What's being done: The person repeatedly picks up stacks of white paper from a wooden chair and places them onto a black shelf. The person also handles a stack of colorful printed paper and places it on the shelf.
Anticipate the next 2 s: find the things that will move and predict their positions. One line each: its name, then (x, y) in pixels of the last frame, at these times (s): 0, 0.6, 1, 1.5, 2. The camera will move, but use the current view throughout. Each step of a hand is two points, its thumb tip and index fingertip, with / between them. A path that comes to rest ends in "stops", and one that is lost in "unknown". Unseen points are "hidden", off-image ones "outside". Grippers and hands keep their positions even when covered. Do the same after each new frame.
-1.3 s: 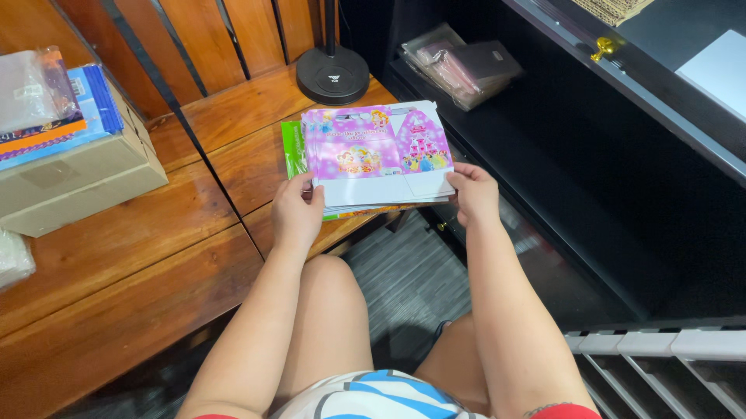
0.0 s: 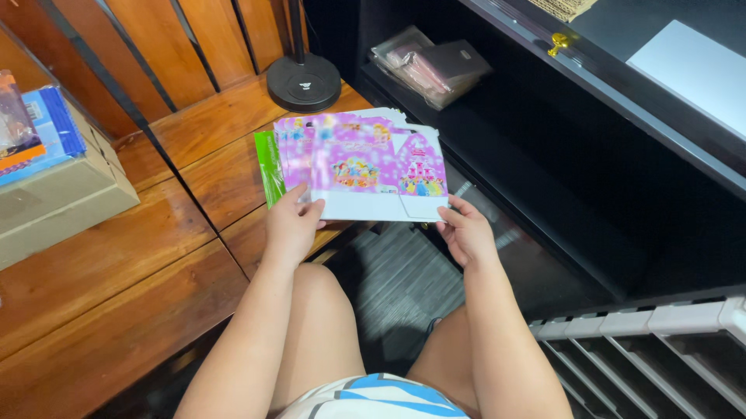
pink princess-print flat paper box: (378, 173) (376, 174) (380, 171) (554, 106) outside
left hand: (322, 201)/(305, 186) (319, 205)/(307, 188) (317, 203)/(304, 183) (424, 149)/(418, 109) (659, 29)/outside
right hand: (438, 208)/(443, 196) (437, 208)/(444, 195) (448, 211)/(452, 194) (646, 220)/(673, 192) outside

